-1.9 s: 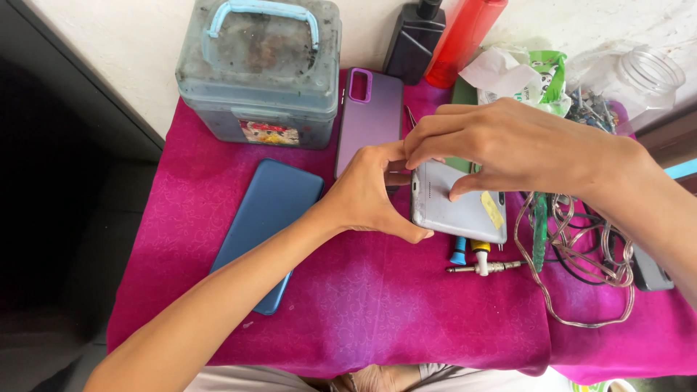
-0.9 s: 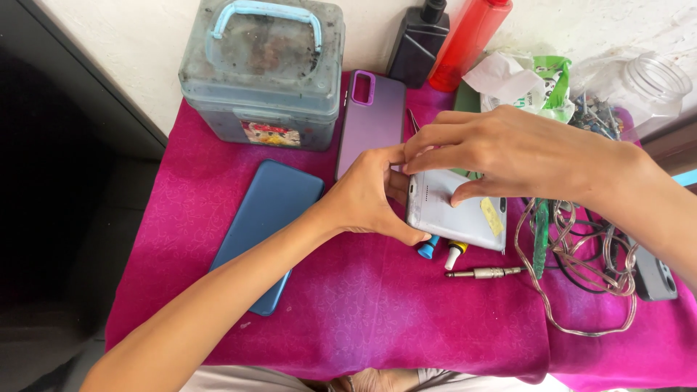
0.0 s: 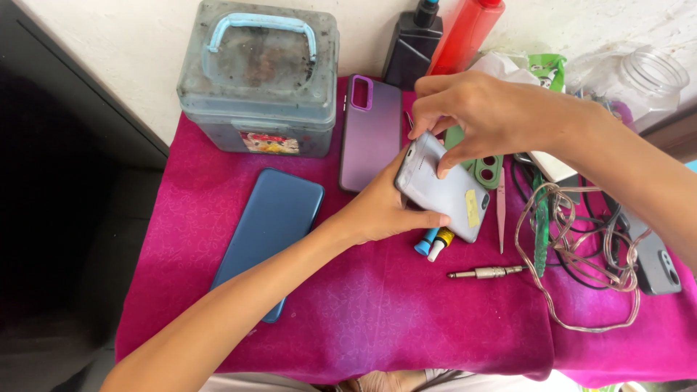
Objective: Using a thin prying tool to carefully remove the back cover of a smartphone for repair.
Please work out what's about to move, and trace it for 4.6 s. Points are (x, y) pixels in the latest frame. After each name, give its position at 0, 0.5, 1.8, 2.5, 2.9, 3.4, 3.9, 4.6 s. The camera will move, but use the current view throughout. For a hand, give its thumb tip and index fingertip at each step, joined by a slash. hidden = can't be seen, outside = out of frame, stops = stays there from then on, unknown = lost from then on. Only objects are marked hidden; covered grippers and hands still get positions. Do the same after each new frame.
silver smartphone with yellow sticker: (443, 188) (438, 194) (442, 208) (426, 193) (432, 201) (410, 187) (447, 183) (389, 178)
left hand: (448, 221)/(443, 152) (460, 226)/(436, 140) (462, 250)/(440, 173) (458, 226)/(427, 150) (457, 225)/(429, 157) (452, 206)/(416, 137) (324, 120)/(439, 115) (343, 119)/(431, 146)
right hand: (436, 177)/(428, 146) (437, 149)/(429, 147) (441, 201)/(434, 159) (411, 214)/(381, 146) (421, 220)/(402, 151) (400, 203)/(376, 145) (492, 217)/(467, 145) (473, 205)/(521, 217)

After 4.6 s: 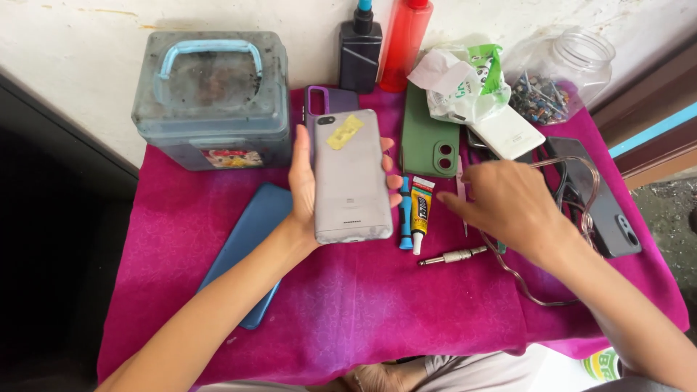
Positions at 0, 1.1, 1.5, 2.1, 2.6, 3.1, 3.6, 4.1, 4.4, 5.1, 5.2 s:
silver smartphone with yellow sticker: (352, 176) (383, 203) (387, 211) (388, 214) (389, 219) (391, 231) (385, 207) stops
pink tweezers-like prying tool: (462, 196) (480, 218) (462, 275) (463, 283) (484, 290) (464, 289) (482, 254) (459, 271) (460, 272) (457, 268) (459, 264)
left hand: (301, 126)/(387, 142) (378, 156)/(394, 139) (386, 164)/(406, 145) (386, 167)/(409, 149) (405, 199)/(418, 148) (374, 149)/(436, 189) (348, 143)/(401, 161) (341, 138)/(406, 168) (352, 141)/(408, 171) (394, 199)/(409, 171) (396, 196)/(411, 170)
right hand: (442, 195)/(487, 202) (476, 235)/(476, 227) (454, 266)/(442, 251) (452, 277)/(445, 275) (456, 270)/(432, 258) (441, 274)/(421, 271) (446, 248)/(438, 234) (420, 264)/(423, 261) (419, 265)/(422, 264) (419, 256)/(423, 253) (421, 253)/(424, 249)

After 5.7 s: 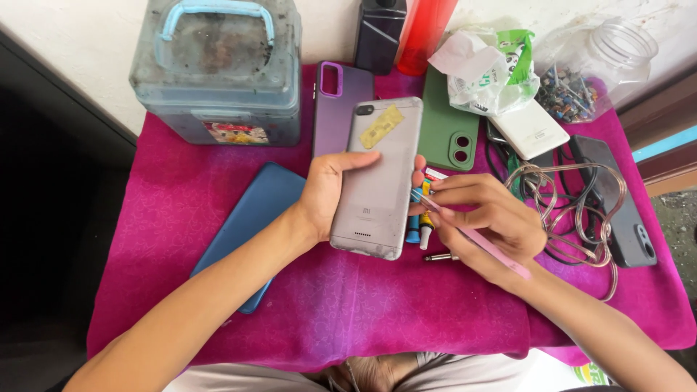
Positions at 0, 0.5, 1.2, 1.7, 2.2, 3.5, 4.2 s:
silver smartphone with yellow sticker: (377, 177) (375, 171) (378, 170) (379, 167) (379, 168) (371, 163) (371, 168)
pink tweezers-like prying tool: (472, 234) (489, 262) (483, 265) (476, 272) (478, 270) (463, 281) (480, 279)
left hand: (401, 152)/(409, 139) (354, 123)/(387, 147) (375, 176)/(395, 160) (377, 177)/(398, 157) (388, 204)/(397, 168) (404, 212)/(386, 150) (412, 218)/(391, 159)
right hand: (430, 219)/(437, 218) (438, 232)/(453, 227) (435, 234)/(441, 229) (439, 223)/(440, 223) (436, 231)/(439, 232) (431, 225)/(452, 228) (431, 236)/(434, 223)

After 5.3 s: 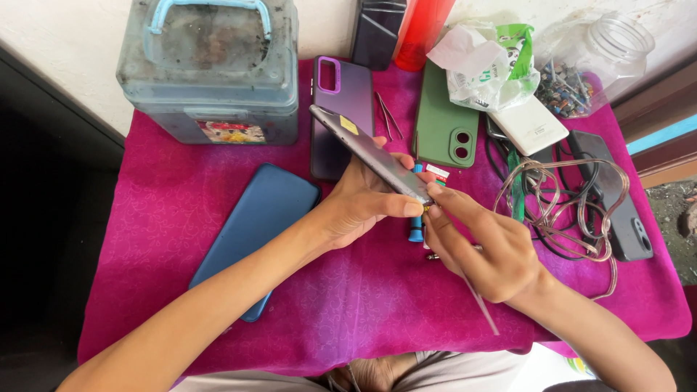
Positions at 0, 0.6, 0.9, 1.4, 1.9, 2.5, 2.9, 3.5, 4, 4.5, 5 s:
silver smartphone with yellow sticker: (370, 155) (406, 137) (421, 123) (432, 137) (441, 134) (401, 187) (417, 207) (408, 201) (414, 201) (394, 185) (400, 192)
pink tweezers-like prying tool: (466, 278) (463, 277) (440, 259) (505, 206) (474, 188) stops
left hand: (413, 206)/(389, 145) (428, 214)/(404, 146) (423, 170)/(390, 138) (409, 172)/(408, 184) (428, 199)/(444, 187) (416, 168)/(439, 184) (428, 199)/(445, 194) (405, 159)/(443, 201) (406, 170)/(449, 198) (426, 199)/(434, 188) (419, 214)/(416, 165)
right hand: (429, 219)/(435, 208) (426, 227)/(443, 241) (408, 213)/(421, 222) (525, 179)/(496, 168) (509, 149)/(478, 129) (434, 244)/(439, 202) (445, 237)/(421, 183) (445, 269)/(414, 200) (459, 265)/(419, 199) (441, 248)/(413, 192) (436, 265)/(418, 204)

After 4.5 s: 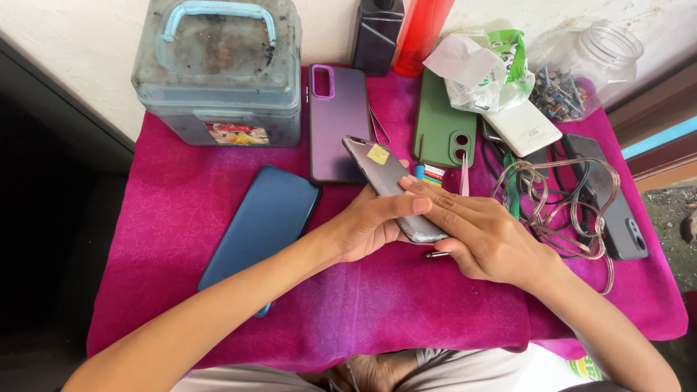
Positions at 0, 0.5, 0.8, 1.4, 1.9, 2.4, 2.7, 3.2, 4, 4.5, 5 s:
silver smartphone with yellow sticker: (395, 189) (402, 196) (405, 202) (409, 204) (404, 209) (417, 196) (434, 188) (423, 222) (421, 206) (422, 209) (409, 191)
left hand: (427, 202)/(434, 192) (420, 217)/(417, 170) (417, 229)/(431, 177) (412, 210)/(438, 200) (401, 169)/(456, 200) (408, 186)/(433, 154) (382, 171)/(404, 134) (438, 213)/(460, 177) (434, 204)/(450, 170) (432, 199)/(455, 168) (427, 191)/(446, 148)
right hand: (441, 250)/(414, 196) (437, 266)/(418, 207) (438, 282)/(419, 201) (455, 269)/(427, 209) (417, 275)/(400, 232) (416, 241)/(401, 227) (490, 222)/(485, 220) (471, 239)/(453, 224) (471, 227)/(475, 222) (470, 227)/(481, 224) (457, 246)/(418, 209)

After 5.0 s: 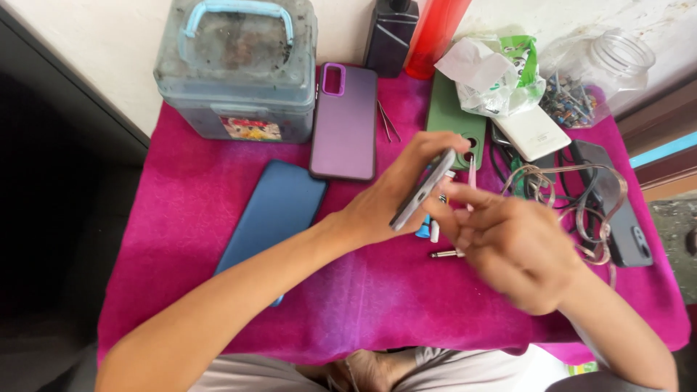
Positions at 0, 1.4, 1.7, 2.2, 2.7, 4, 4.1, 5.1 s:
silver smartphone with yellow sticker: (423, 189) (426, 208) (431, 208) (410, 213) (412, 209) (430, 204) (432, 202) (440, 200)
left hand: (441, 191)/(461, 148) (439, 195)/(462, 190) (447, 193)/(444, 153) (433, 196)/(419, 160) (436, 192)/(407, 167) (446, 236)/(414, 181) (446, 234)/(414, 181) (456, 233)/(420, 178)
right hand: (468, 246)/(429, 208) (475, 251)/(493, 250) (431, 253)/(470, 182) (414, 271)/(418, 211) (428, 275)/(410, 214) (470, 253)/(428, 187) (473, 250)/(429, 186) (477, 237)/(438, 185)

